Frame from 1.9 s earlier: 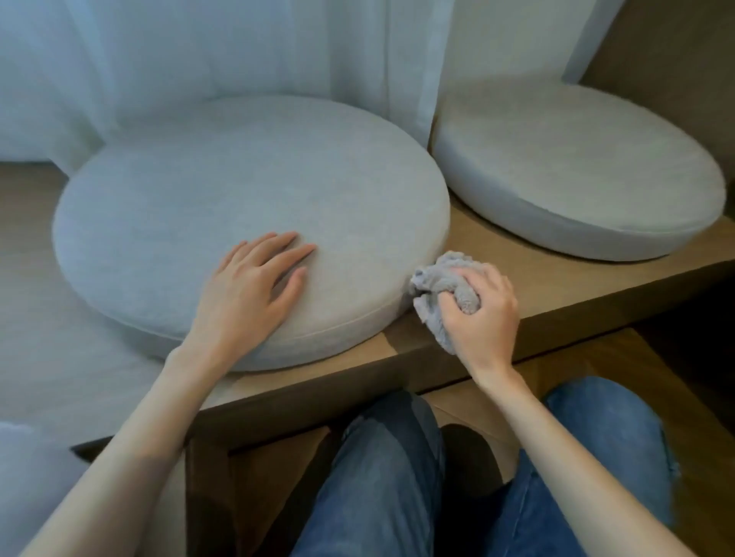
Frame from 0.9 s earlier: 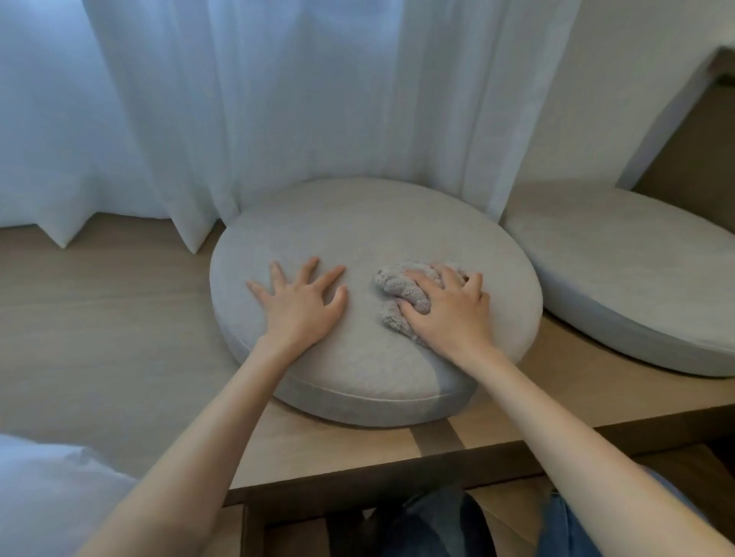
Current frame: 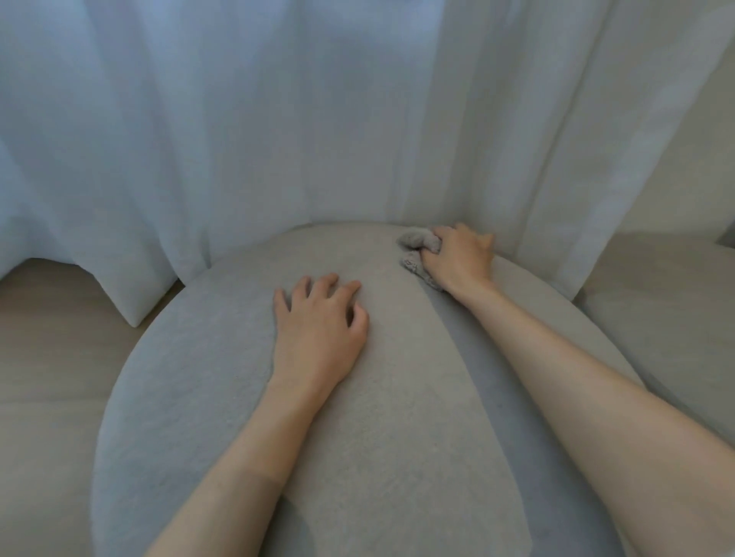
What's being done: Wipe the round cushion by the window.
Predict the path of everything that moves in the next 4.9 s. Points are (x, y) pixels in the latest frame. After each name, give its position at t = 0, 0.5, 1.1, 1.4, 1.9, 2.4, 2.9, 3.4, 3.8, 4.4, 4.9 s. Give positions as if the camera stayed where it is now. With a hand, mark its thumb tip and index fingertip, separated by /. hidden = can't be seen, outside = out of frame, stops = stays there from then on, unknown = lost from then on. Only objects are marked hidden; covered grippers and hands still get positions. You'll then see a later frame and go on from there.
grey cleaning cloth: (420, 250) (411, 236) (394, 256) (526, 275) (602, 328) (637, 387) (637, 482) outside outside (415, 355) (398, 348)
left hand: (356, 301)/(355, 277) (355, 300)/(356, 276) (354, 300)/(356, 277) (356, 301)/(356, 278) (355, 303)/(352, 283) (362, 321)/(359, 296) (372, 352)/(372, 322) (303, 397)/(321, 362) (206, 432)/(166, 383) (210, 400)/(180, 359) (198, 365)/(174, 334)
right hand: (427, 247)/(428, 245) (422, 231)/(428, 231) (394, 259)/(401, 254) (532, 280)/(539, 286) (603, 323)/(609, 335) (647, 382)/(646, 387) (641, 476)/(633, 439) outside/(432, 524) outside (421, 361)/(427, 362) (394, 348)/(411, 343)

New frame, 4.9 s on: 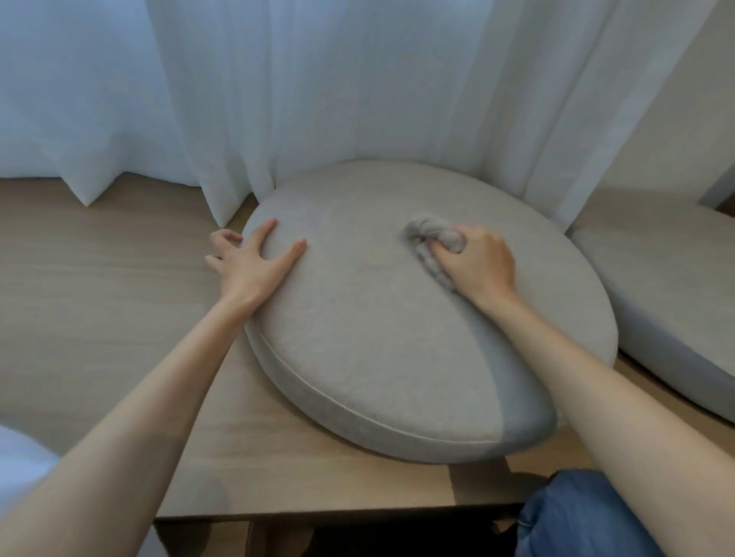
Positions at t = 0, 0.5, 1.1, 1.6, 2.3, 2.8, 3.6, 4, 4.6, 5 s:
grey cleaning cloth: (433, 241) (293, 303) (430, 197) (289, 236) (425, 156) (277, 199) (436, 173) (323, 259) (317, 284) (343, 346)
left hand: (302, 237)/(276, 220) (294, 229)/(277, 211) (274, 222)/(247, 208) (249, 230)/(247, 220) (275, 221)/(251, 208) (221, 217)/(256, 215) (266, 222)/(253, 209) (271, 222)/(252, 209) (261, 231)/(245, 221) (292, 286)/(240, 259)
right hand: (432, 238)/(442, 240) (287, 320)/(295, 304) (433, 201)/(439, 208) (287, 243)/(291, 229) (431, 158)/(439, 161) (278, 202)/(300, 212) (438, 177)/(446, 182) (317, 270)/(319, 250) (317, 293)/(318, 270) (346, 368)/(350, 331)

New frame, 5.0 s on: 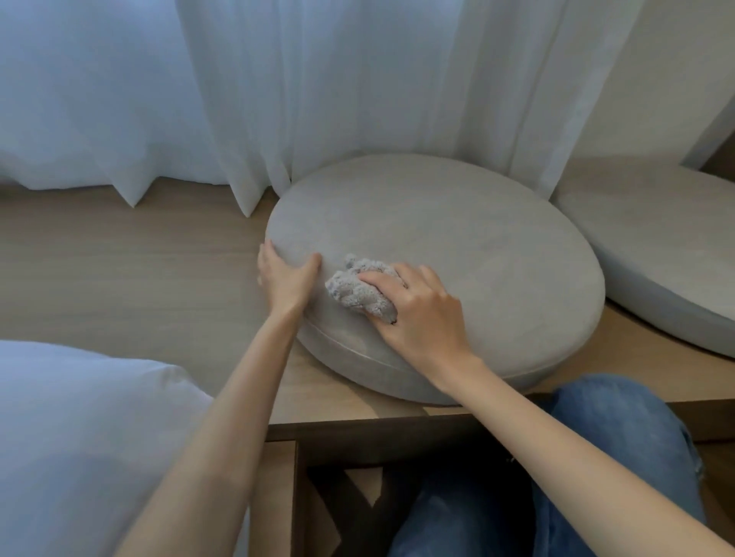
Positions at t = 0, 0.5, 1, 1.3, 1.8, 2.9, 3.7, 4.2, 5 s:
grey cleaning cloth: (361, 289) (330, 274) (274, 363) (315, 390) (443, 415) (670, 357) (583, 373) (621, 339) outside
left hand: (315, 253)/(271, 235) (302, 237)/(284, 217) (299, 274)/(322, 250) (343, 283)/(351, 252) (460, 296)/(474, 276) (546, 262)/(538, 245) (550, 267)/(549, 251) (567, 283)/(559, 260) outside
right hand: (364, 306)/(365, 278) (325, 285)/(326, 261) (263, 390)/(259, 357) (312, 422)/(299, 384) (442, 450)/(434, 419) (657, 350)/(667, 340) (556, 374)/(560, 362) (601, 337)/(613, 322) outside

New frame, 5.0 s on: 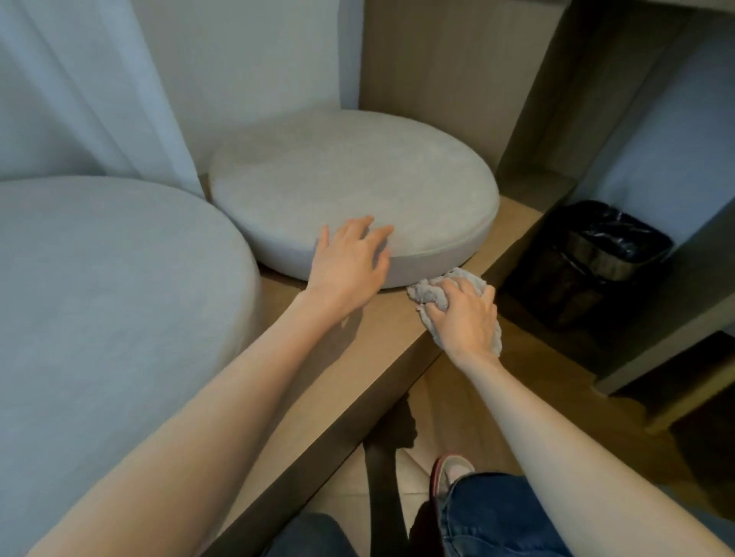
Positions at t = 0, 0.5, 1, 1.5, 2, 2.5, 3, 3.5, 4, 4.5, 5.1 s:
grey cleaning cloth: (446, 299) (497, 257) (513, 202) (515, 212) (490, 269) (373, 328) (337, 370) (323, 381) (344, 237) (359, 249) outside
left hand: (385, 247)/(389, 220) (448, 196)/(450, 184) (473, 169)/(475, 161) (464, 163)/(463, 163) (403, 215)/(409, 208) (271, 300)/(274, 255) (201, 364)/(204, 315) (222, 310)/(230, 287) (228, 245)/(229, 235) (231, 263)/(226, 244) outside
right hand: (430, 296)/(437, 284) (483, 254)/(484, 246) (489, 206)/(491, 192) (488, 209)/(492, 199) (476, 267)/(480, 250) (327, 337)/(322, 306) (287, 394)/(279, 355) (313, 359)/(312, 375) (336, 207)/(342, 221) (348, 209)/(340, 219) outside

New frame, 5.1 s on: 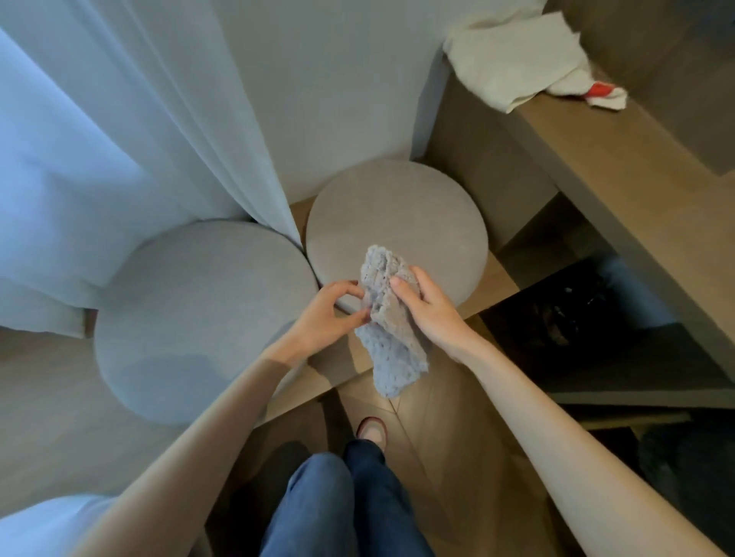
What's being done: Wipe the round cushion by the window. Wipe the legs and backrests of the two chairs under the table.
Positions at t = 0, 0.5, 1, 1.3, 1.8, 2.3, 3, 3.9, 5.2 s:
grey cleaning cloth: (388, 322) (354, 262) (393, 238) (421, 255) (415, 272) (441, 239) (573, 365) outside outside
left hand: (370, 314)/(371, 301) (348, 248)/(335, 251) (379, 216)/(373, 212) (393, 227)/(383, 220) (409, 271)/(388, 271) (424, 246)/(413, 245) (595, 330)/(587, 311) outside outside
right hand: (391, 278)/(387, 276) (359, 250)/(378, 235) (432, 210)/(426, 205) (440, 217)/(445, 215) (431, 266)/(438, 268) (458, 252)/(472, 231) (607, 369)/(615, 369) outside outside

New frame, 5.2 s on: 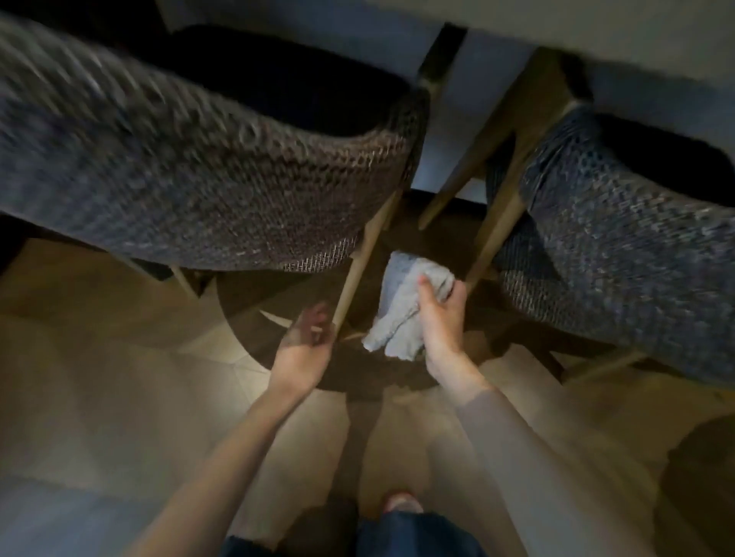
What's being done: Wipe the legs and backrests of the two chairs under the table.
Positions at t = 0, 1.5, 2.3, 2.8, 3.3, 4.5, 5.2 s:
grey cleaning cloth: (405, 306) (359, 266) (352, 278) (339, 319) (355, 276) (350, 320) (469, 282)
left hand: (331, 324)/(326, 301) (315, 261)/(310, 260) (315, 262)/(306, 255) (314, 263)/(307, 261) (315, 262)/(307, 258) (308, 265)/(311, 261) (442, 280)/(446, 269)
right hand: (420, 276)/(437, 272) (350, 269)/(382, 251) (333, 279)/(371, 264) (322, 323)/(344, 304) (332, 281)/(369, 262) (337, 324)/(359, 295) (451, 281)/(495, 282)

